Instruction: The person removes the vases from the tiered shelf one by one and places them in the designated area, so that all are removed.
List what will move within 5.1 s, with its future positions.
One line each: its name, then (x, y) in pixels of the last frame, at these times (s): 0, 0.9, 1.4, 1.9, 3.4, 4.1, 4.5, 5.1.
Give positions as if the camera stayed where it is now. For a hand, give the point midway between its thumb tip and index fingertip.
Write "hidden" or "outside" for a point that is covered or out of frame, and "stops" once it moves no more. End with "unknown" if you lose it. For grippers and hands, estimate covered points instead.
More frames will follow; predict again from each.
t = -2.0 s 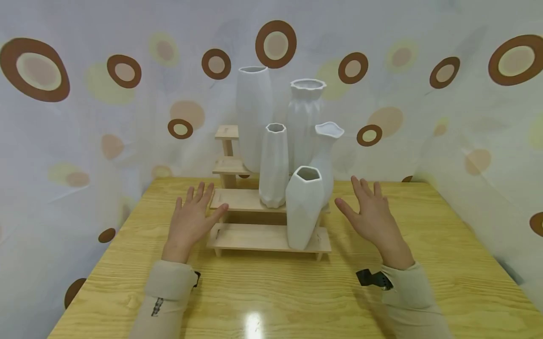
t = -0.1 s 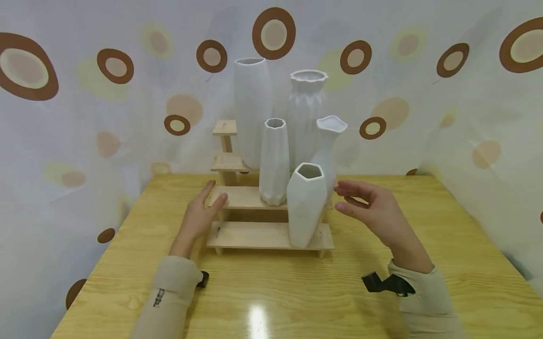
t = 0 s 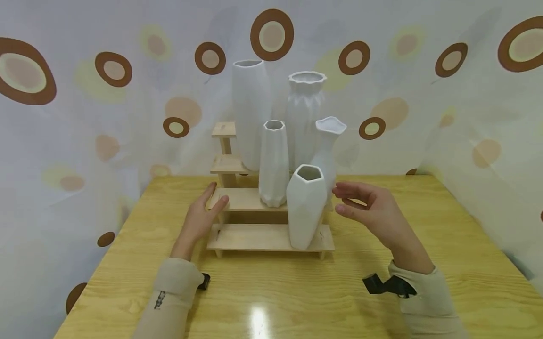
white faceted vase with pentagonal mouth: (306, 206) (306, 206) (306, 208) (306, 208) (311, 211) (324, 212) (335, 212) (352, 212)
right hand: (339, 195) (325, 203) (316, 206) (313, 208) (319, 208) (332, 212) (342, 211) (358, 212)

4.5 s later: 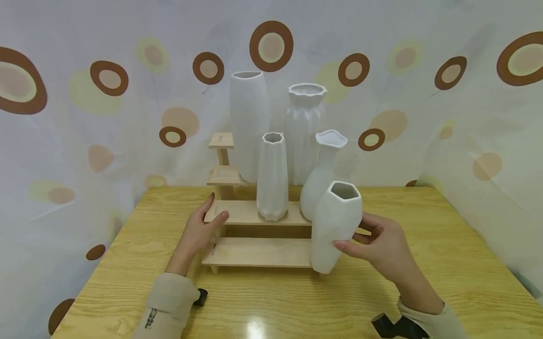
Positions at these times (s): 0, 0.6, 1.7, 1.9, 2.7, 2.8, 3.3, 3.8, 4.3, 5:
white faceted vase with pentagonal mouth: (335, 226) (352, 226) (371, 211) (369, 206) (362, 192) (361, 190) (357, 186) (353, 182) (347, 177) (344, 173)
right hand: (342, 225) (359, 226) (374, 214) (371, 211) (364, 194) (362, 193) (358, 185) (354, 180) (347, 176) (343, 171)

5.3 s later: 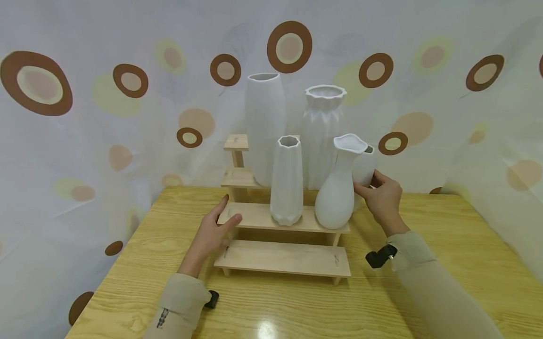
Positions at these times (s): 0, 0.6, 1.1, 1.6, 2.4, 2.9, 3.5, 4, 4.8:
right hand: (360, 175) (357, 174) (354, 175) (355, 175) (359, 174) (363, 177) (364, 180) (366, 182) (369, 188)

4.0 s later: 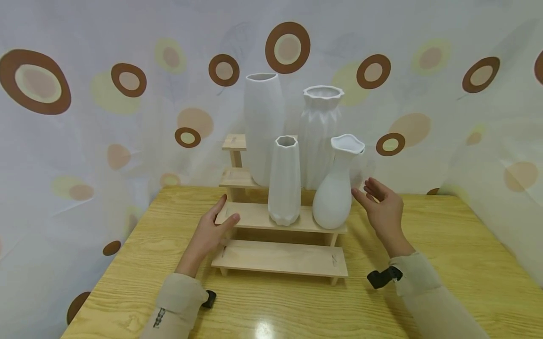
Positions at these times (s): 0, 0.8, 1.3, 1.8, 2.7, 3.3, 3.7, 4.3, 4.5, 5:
right hand: (363, 182) (366, 188) (367, 190) (367, 191) (358, 196) (351, 197) (348, 194) (345, 186) (344, 183) (343, 179)

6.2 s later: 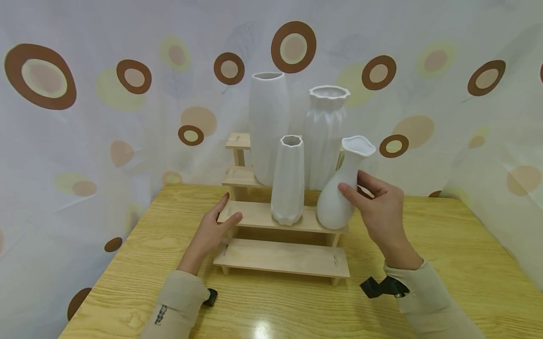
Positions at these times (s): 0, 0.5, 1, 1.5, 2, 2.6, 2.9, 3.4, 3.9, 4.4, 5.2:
white bulbous vase with flared neck: (341, 186) (349, 184) (359, 184) (369, 185) (378, 182) (386, 178) (393, 177) (394, 178) (396, 181) (392, 181) (390, 183)
right hand: (348, 177) (357, 175) (367, 175) (378, 175) (386, 174) (393, 173) (399, 171) (400, 171) (403, 172) (398, 173) (395, 176)

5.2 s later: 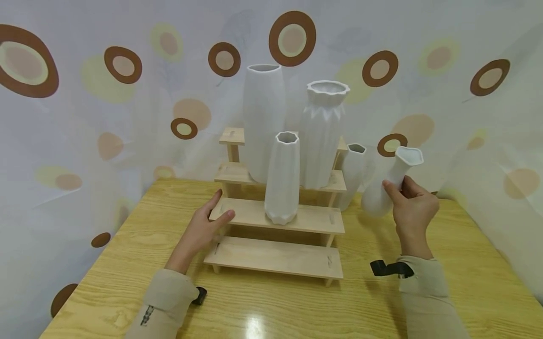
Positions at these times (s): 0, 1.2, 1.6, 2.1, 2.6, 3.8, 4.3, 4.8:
white bulbous vase with flared neck: (388, 184) (381, 190) stops
right hand: (393, 176) (388, 181) (387, 182) (385, 183) (386, 185) (390, 183) (396, 174) (395, 168)

